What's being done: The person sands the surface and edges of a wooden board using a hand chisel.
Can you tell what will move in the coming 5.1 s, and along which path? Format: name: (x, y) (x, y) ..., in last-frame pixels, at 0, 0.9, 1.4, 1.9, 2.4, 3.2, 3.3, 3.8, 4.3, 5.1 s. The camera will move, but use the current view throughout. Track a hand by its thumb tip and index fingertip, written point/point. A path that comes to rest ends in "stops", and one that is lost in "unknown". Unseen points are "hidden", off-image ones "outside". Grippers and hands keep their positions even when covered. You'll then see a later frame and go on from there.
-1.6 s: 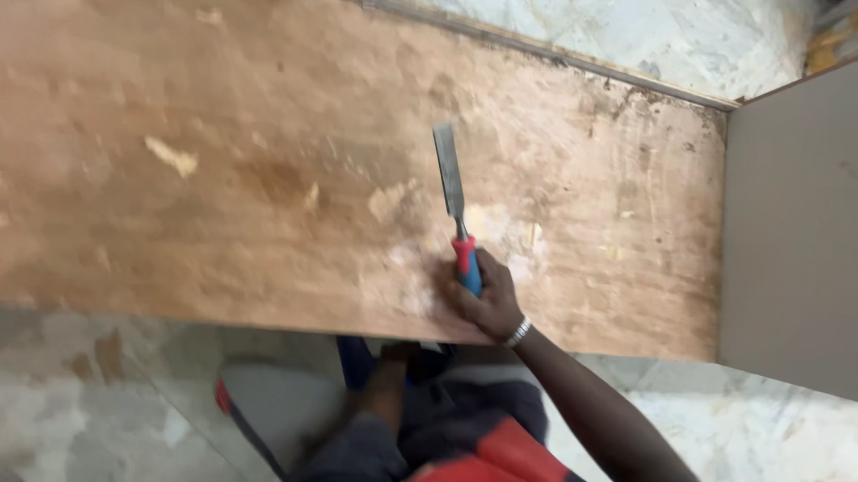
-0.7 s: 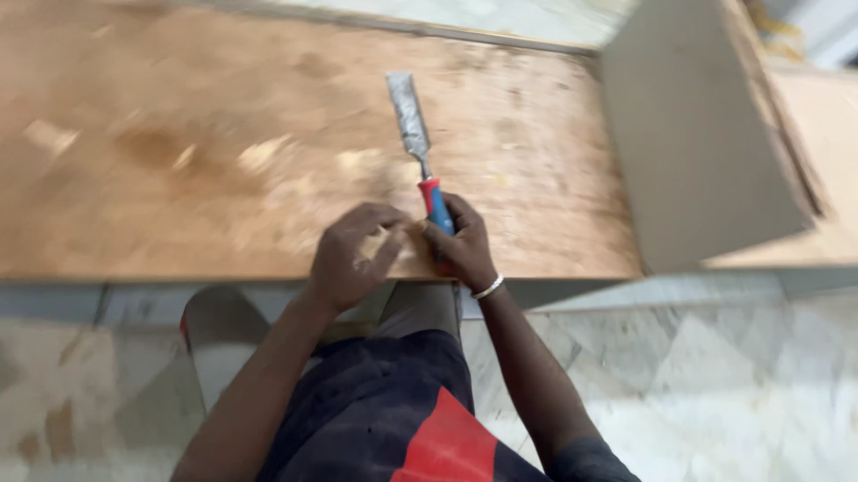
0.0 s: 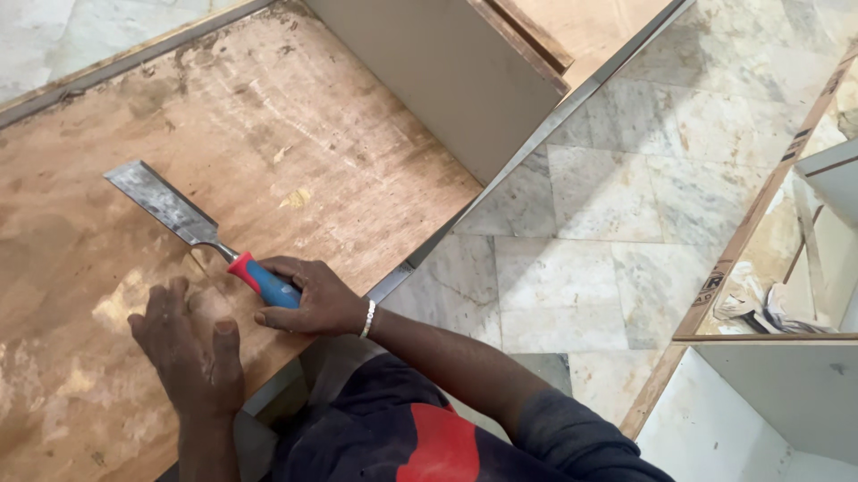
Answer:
chisel with red and blue handle: (220, 248) (229, 251) (217, 261) (202, 287) (202, 282) (195, 256) (199, 255) (199, 253) (199, 251) (212, 280)
left hand: (232, 320)/(182, 282) (253, 336)/(220, 301) (238, 343)/(200, 308) (244, 334)/(180, 283) (251, 307)/(198, 255) (231, 282)/(192, 230) (233, 285)/(196, 233) (232, 281)/(195, 228) (232, 277)/(198, 226) (245, 300)/(207, 251)
right hand: (261, 323)/(253, 270) (267, 325)/(262, 269) (249, 332)/(244, 278) (246, 350)/(226, 291) (250, 325)/(225, 288) (233, 298)/(207, 262) (242, 301)/(215, 262) (240, 296)/(212, 257) (237, 293)/(213, 253) (243, 317)/(218, 279)

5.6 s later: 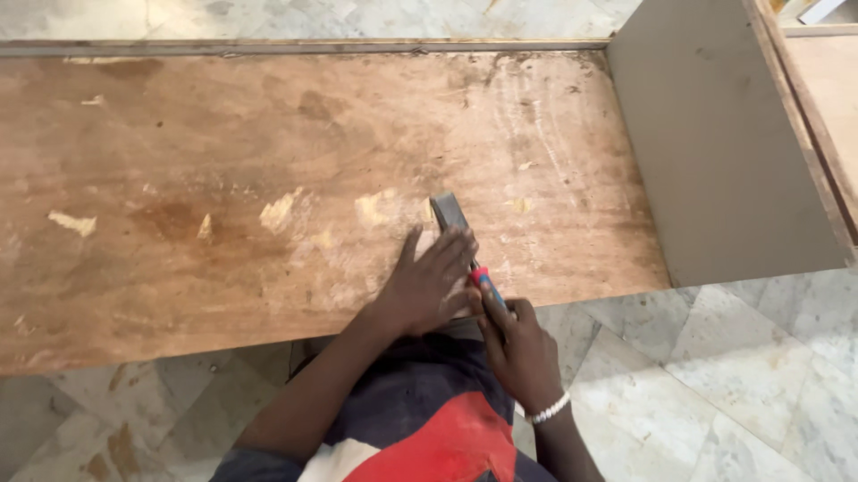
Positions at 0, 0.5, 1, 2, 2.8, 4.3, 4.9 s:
chisel with red and blue handle: (473, 264) (469, 213) (468, 216) (471, 205) (612, 294) (626, 159) (624, 145)
left hand: (475, 293)/(472, 239) (478, 245)/(466, 191) (477, 251)/(462, 196) (481, 244)/(467, 187) (604, 327)/(609, 273) (637, 178)/(632, 140) (639, 163)/(634, 121)
right hand: (479, 316)/(484, 277) (470, 263)/(473, 243) (470, 268)/(472, 247) (475, 258)/(478, 218) (602, 337)/(619, 313) (627, 191)/(635, 175) (621, 177)/(628, 166)

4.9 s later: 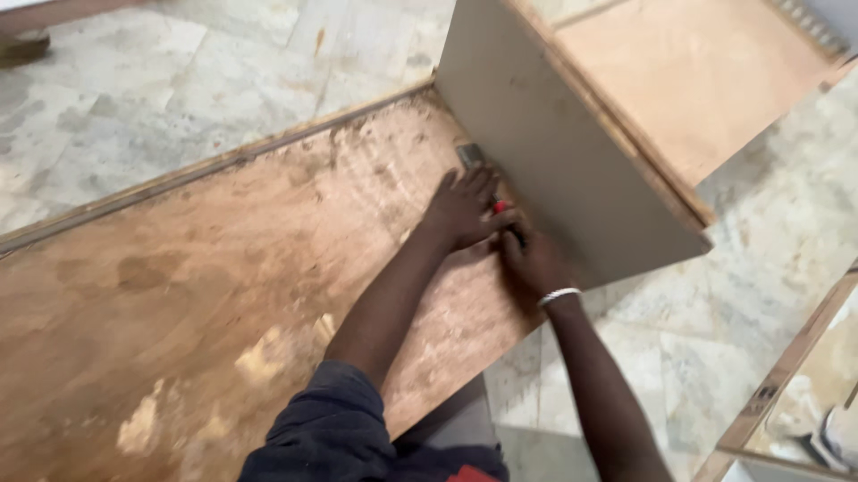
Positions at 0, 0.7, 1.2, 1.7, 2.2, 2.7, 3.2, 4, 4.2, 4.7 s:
chisel with red and blue handle: (493, 198) (478, 171) (470, 154) (463, 128) (462, 208) (388, 383) (421, 374) (414, 323) (384, 328) (383, 323)
left hand: (513, 215)/(493, 168) (499, 186)/(479, 144) (490, 165)/(470, 128) (487, 133)/(464, 98) (471, 234)/(452, 183) (407, 417)/(371, 348) (438, 413)/(408, 346) (431, 360)/(401, 296) (406, 362)/(367, 306) (399, 357)/(362, 299)
right hand: (503, 232)/(504, 214) (488, 204)/(488, 187) (481, 188)/(483, 172) (476, 158)/(479, 144) (477, 246)/(476, 220) (417, 435)/(408, 394) (437, 430)/(432, 391) (429, 377)/(424, 335) (412, 387)/(407, 358) (400, 380)/(399, 353)

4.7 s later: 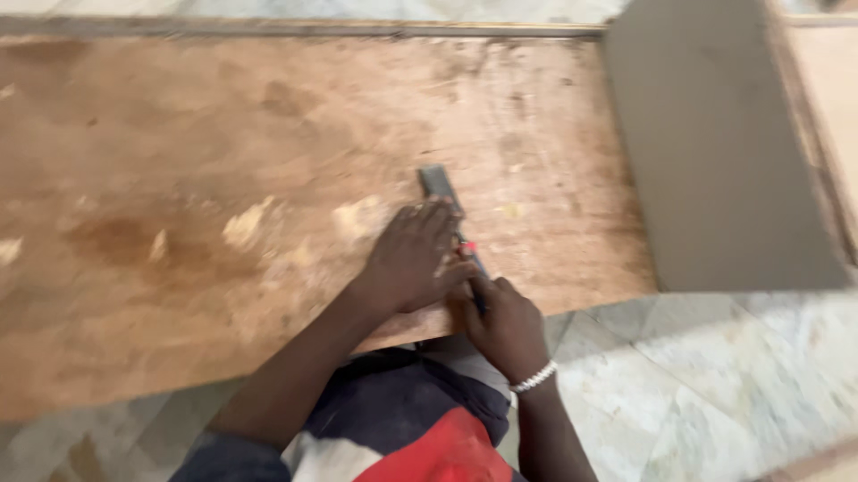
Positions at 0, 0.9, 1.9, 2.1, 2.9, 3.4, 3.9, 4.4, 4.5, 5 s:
chisel with red and blue handle: (463, 238) (449, 260) (454, 242) (455, 242) (445, 263) (450, 259) (447, 252) (447, 249) (447, 248) (457, 246)
left hand: (470, 272)/(450, 212) (439, 289)/(435, 234) (442, 296)/(440, 236) (443, 296)/(439, 236) (429, 295)/(436, 248) (437, 273)/(440, 229) (429, 253)/(433, 217) (428, 243)/(425, 211) (430, 242)/(426, 210) (442, 236)/(443, 210)
right hand: (461, 296)/(466, 273) (452, 321)/(457, 280) (471, 300)/(483, 268) (476, 299)/(485, 271) (454, 328)/(472, 295) (458, 320)/(475, 291) (456, 316)/(474, 287) (460, 315)/(477, 286) (461, 314)/(477, 285) (462, 306)/(479, 280)

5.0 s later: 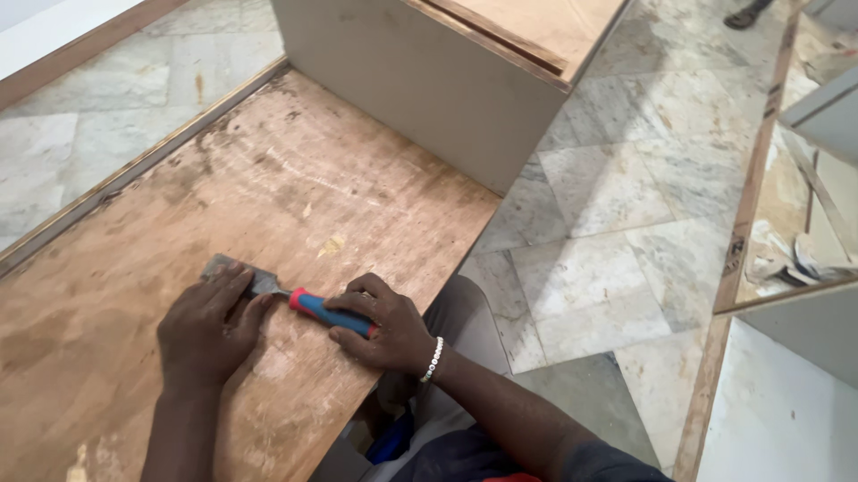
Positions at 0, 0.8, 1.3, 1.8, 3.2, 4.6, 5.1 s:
chisel with red and blue handle: (284, 292) (280, 301) (290, 298) (283, 300) (313, 272) (306, 276) (305, 278)
left hand: (267, 295)/(247, 273) (270, 308)/(246, 279) (277, 305)/(253, 277) (274, 304)/(250, 278) (289, 271)/(282, 254) (289, 276)/(274, 252) (287, 278)/(273, 253)
right hand: (333, 338)/(327, 303) (342, 337)/(338, 313) (345, 333)/(343, 305) (340, 339)/(332, 309) (361, 327)/(343, 285) (354, 332)/(339, 293) (353, 335)/(338, 295)

